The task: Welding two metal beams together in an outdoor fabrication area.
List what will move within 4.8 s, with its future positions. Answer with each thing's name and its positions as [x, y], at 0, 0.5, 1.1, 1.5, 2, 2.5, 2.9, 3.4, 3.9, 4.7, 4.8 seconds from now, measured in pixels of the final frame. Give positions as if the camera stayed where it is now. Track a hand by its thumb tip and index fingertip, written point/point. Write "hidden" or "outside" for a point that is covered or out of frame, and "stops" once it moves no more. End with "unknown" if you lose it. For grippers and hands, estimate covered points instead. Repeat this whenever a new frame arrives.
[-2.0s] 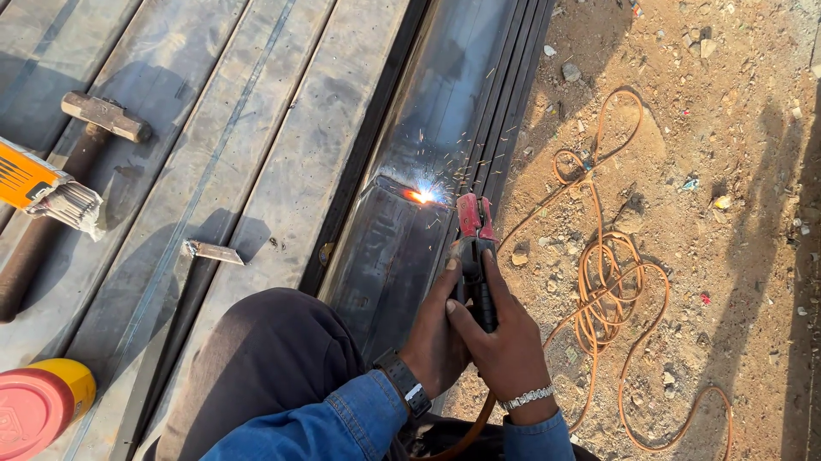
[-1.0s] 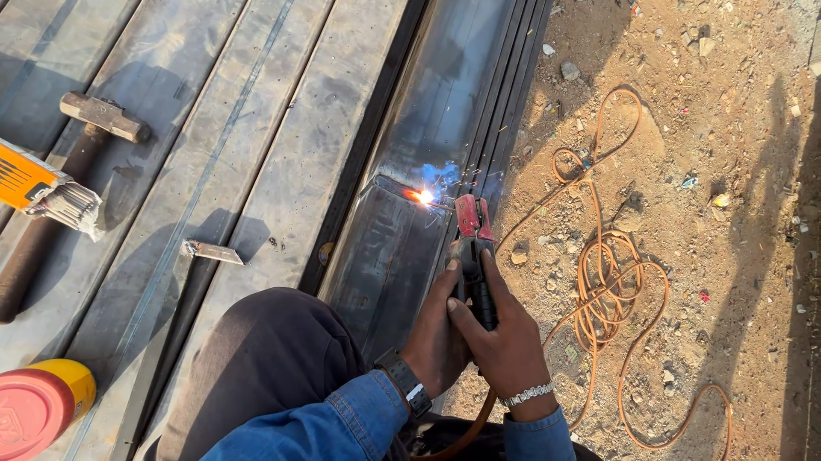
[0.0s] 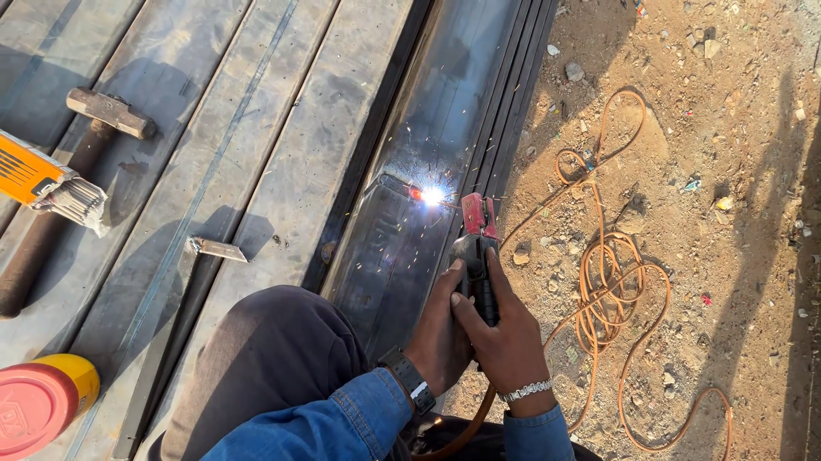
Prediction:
left hand: [456, 265]/[490, 270] [455, 267]/[487, 275] [452, 264]/[485, 267] [452, 267]/[485, 274] [452, 266]/[482, 271] [454, 264]/[489, 268] [450, 264]/[486, 268] [451, 265]/[487, 273] [451, 263]/[484, 271] [448, 264]/[473, 274] [448, 265]/[470, 275]

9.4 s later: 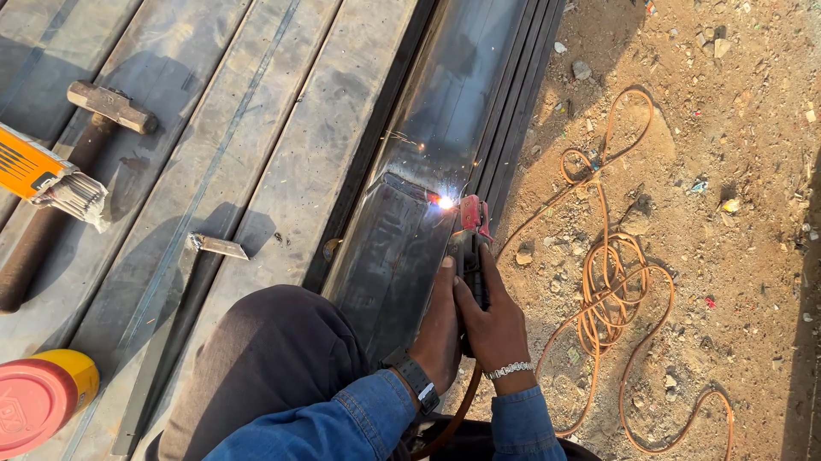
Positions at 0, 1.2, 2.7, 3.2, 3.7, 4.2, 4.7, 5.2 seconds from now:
left hand: [445, 267]/[460, 269] [446, 267]/[462, 271] [453, 265]/[459, 262] [470, 273]/[466, 271] [479, 278]/[474, 272] [480, 277]/[485, 282] [483, 278]/[491, 287] [486, 280]/[486, 274]

